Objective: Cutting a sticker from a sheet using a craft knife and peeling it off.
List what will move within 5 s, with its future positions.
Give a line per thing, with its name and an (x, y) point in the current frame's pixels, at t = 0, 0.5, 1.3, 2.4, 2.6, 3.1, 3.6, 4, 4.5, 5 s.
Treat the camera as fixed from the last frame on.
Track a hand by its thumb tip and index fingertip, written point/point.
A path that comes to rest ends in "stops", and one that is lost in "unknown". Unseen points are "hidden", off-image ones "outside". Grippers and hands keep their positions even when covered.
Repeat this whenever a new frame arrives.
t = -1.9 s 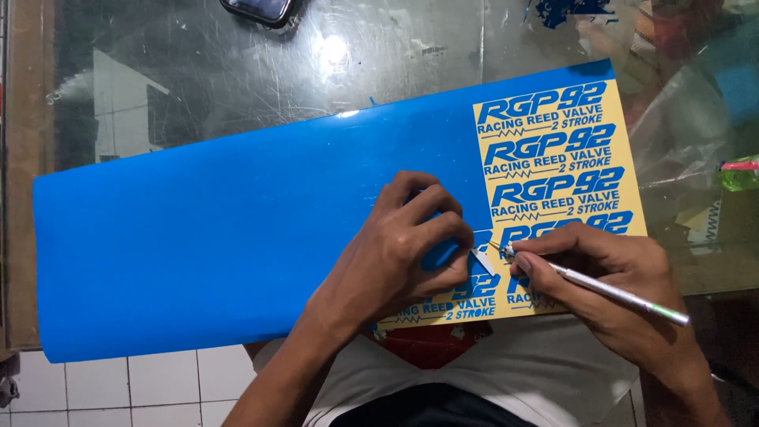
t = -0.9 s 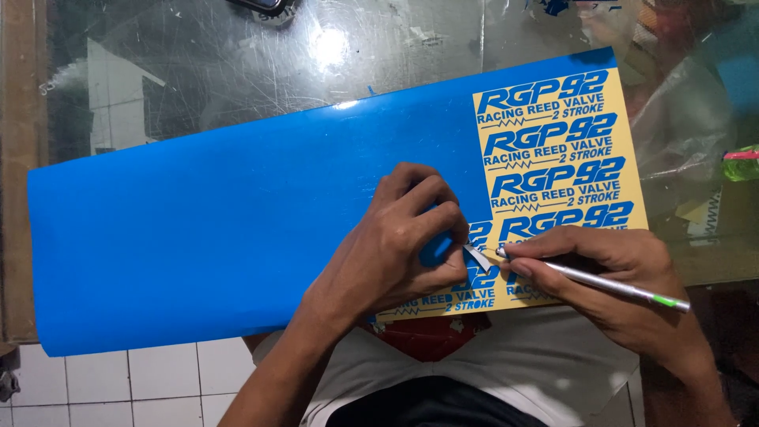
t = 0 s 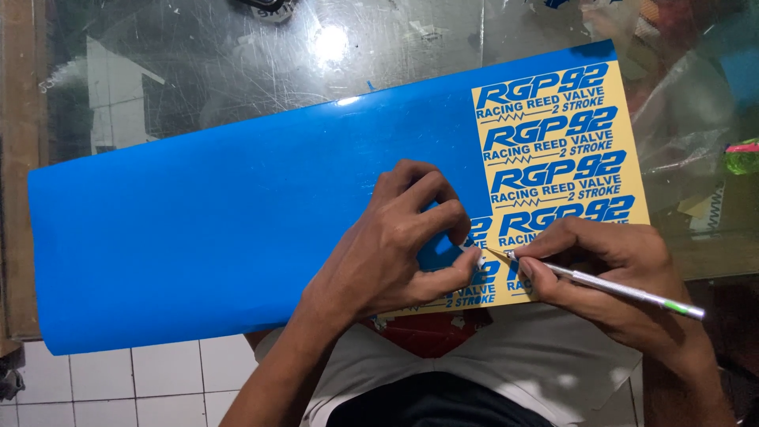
silver craft knife with green label: (599, 283) (602, 286) (603, 287) (602, 287) (602, 288) (610, 289) (571, 309) (576, 302) (591, 295) (593, 296)
left hand: (475, 255)/(459, 237) (480, 257)/(469, 229) (480, 255)/(471, 228) (480, 257)/(473, 229) (477, 258)/(472, 231) (474, 258)/(465, 233) (471, 253)/(465, 228) (471, 256)/(463, 229) (469, 256)/(462, 230) (464, 256)/(458, 233)
right hand: (522, 272)/(519, 260) (526, 278)/(525, 269) (525, 275)/(527, 269) (524, 277)/(526, 273) (524, 274)/(524, 271) (530, 273)/(528, 259) (513, 278)/(498, 257) (516, 274)/(505, 251) (513, 276)/(513, 265) (518, 279)/(519, 269)

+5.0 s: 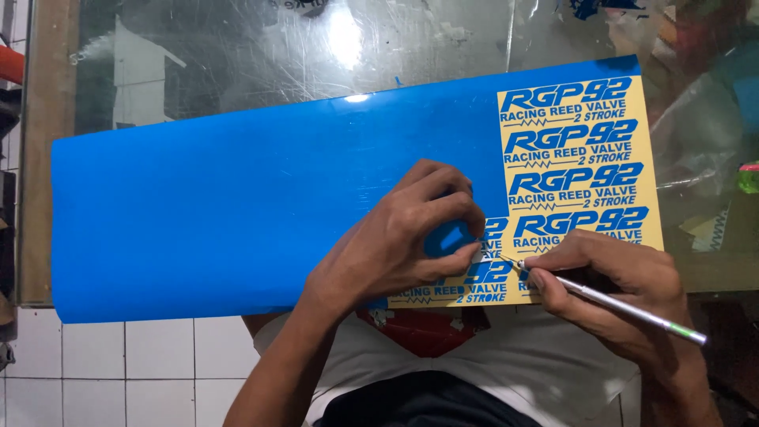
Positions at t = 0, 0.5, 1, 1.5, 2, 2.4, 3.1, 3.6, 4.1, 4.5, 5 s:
silver craft knife with green label: (605, 300) (611, 298) (609, 298) (598, 289) (593, 287) (591, 289) (589, 289) (583, 279) (584, 274) stops
strip of blue and white waste vinyl: (480, 249) (475, 251) (472, 252) (469, 250) (466, 250) (462, 248) (452, 247) (455, 251) stops
left hand: (482, 253)/(478, 230) (478, 253)/(473, 232) (471, 253)/(470, 229) (465, 249)/(459, 233) (460, 252)/(453, 235) (454, 248)/(450, 232) (439, 245)/(444, 227) (441, 258)/(441, 237) stops
right hand: (531, 279)/(533, 270) (537, 277)/(534, 269) (533, 279)/(529, 267) (533, 271)/(529, 252) (528, 276)/(520, 257) (527, 279)/(519, 260) (526, 278)/(518, 257) (521, 267)/(513, 247) (522, 265)/(514, 249) (523, 267)/(514, 249) (519, 271)/(510, 248)

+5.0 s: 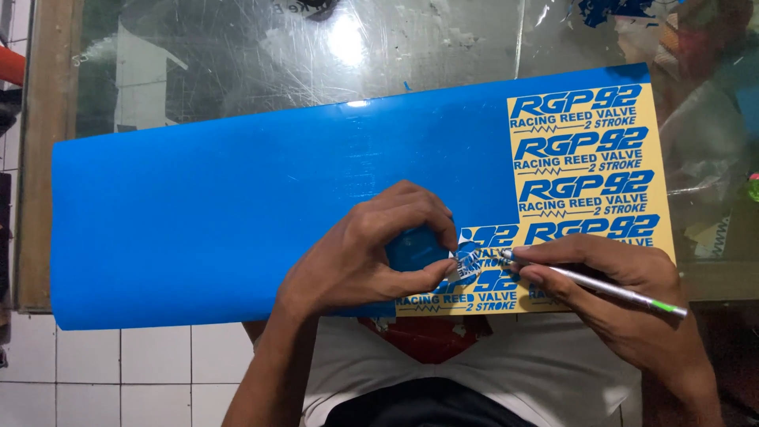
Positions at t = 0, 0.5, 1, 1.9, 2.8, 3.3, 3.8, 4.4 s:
silver craft knife with green label: (589, 282) (599, 294) (595, 297) (587, 296) (583, 297) (580, 296) (573, 297) (573, 298)
strip of blue and white waste vinyl: (465, 262) (459, 264) (457, 253) (453, 262) (457, 256) (450, 254) (451, 253) (456, 246)
left hand: (455, 270)/(451, 247) (449, 265)/(449, 247) (446, 246)/(451, 235) (434, 257)/(447, 263) (447, 262)/(452, 251) (436, 256)/(456, 243) (443, 256)/(451, 241) (442, 243)/(464, 221)
right hand: (529, 279)/(520, 256) (537, 283)/(529, 264) (533, 292)/(522, 274) (529, 294)/(519, 273) (524, 299)/(514, 277) (522, 302)/(511, 276) stops

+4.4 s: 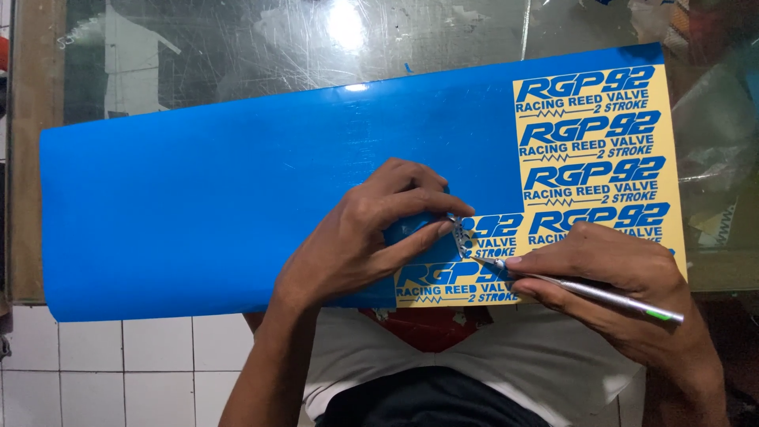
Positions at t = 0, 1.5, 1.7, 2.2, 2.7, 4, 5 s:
silver craft knife with green label: (579, 288) (583, 289) (608, 292) (627, 344) (575, 270) (558, 271) (551, 274)
strip of blue and white waste vinyl: (459, 235) (454, 234) (449, 233) (440, 230) (435, 233) (417, 241) (417, 251)
left hand: (444, 232)/(467, 209) (444, 235)/(469, 205) (438, 229)/(466, 203) (432, 221)/(460, 194) (428, 220)/(452, 194) (410, 239)/(419, 203) (417, 249)/(414, 233)
right hand: (526, 294)/(511, 264) (527, 293)/(515, 264) (545, 279)/(536, 256) (563, 273)/(552, 258) (501, 242)/(495, 245) (485, 251)/(481, 239) (477, 260)/(472, 244)

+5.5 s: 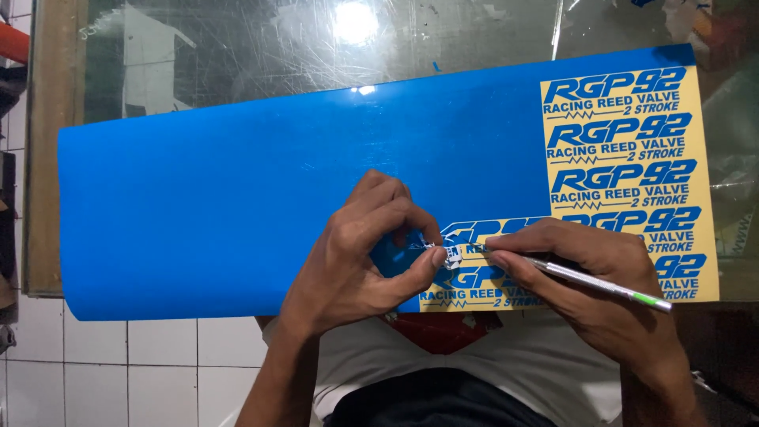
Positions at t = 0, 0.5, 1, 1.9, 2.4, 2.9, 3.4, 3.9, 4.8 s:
silver craft knife with green label: (572, 275) (574, 282) (573, 285) (563, 283) (554, 280) (560, 282) (563, 280) (526, 309) (526, 309)
strip of blue and white waste vinyl: (444, 253) (444, 252) (441, 252) (425, 251) (421, 253) (424, 256) (412, 245) (392, 244) (378, 230)
left hand: (446, 254)/(436, 240) (443, 247)/(431, 240) (440, 247)/(425, 243) (439, 248)/(414, 255) (436, 246)/(410, 256) (426, 240)/(398, 249) (429, 243)/(392, 230) (389, 239)/(363, 227) (350, 210)/(361, 202)
right hand: (499, 263)/(488, 247) (501, 277)/(488, 252) (496, 272)/(487, 259) (498, 277)/(487, 261) (496, 275)/(485, 253) (499, 274)/(488, 257) (504, 270)/(487, 250) (481, 286)/(455, 264) (481, 290)/(462, 263)

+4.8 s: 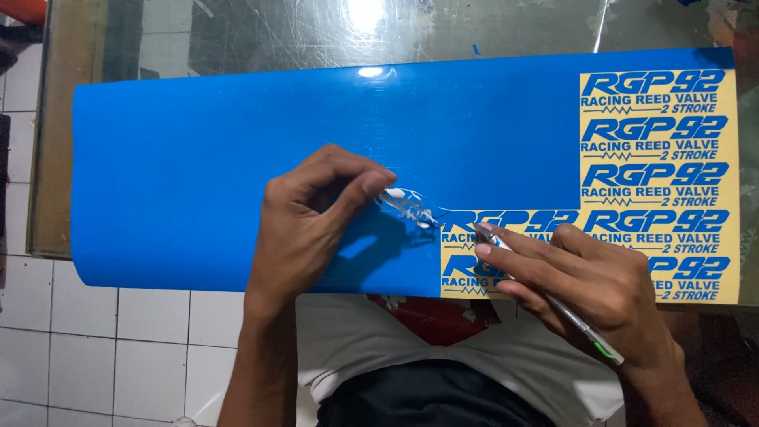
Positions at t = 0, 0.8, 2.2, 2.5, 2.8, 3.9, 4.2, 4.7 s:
silver craft knife with green label: (548, 297) (668, 260) (681, 255) (687, 258) (677, 261) (671, 259) (673, 256) (751, 212)
strip of blue and white waste vinyl: (407, 206) (456, 172) outside outside outside outside outside hidden
left hand: (382, 183)/(391, 178) (456, 108)/(474, 147) outside outside outside outside outside outside
right hand: (502, 276)/(485, 247) (647, 216)/(582, 205) (671, 215)/(577, 212) (680, 217)/(581, 213) (666, 220)/(582, 215) (657, 215)/(573, 213) (661, 214)/(581, 210) (730, 165)/(656, 159)

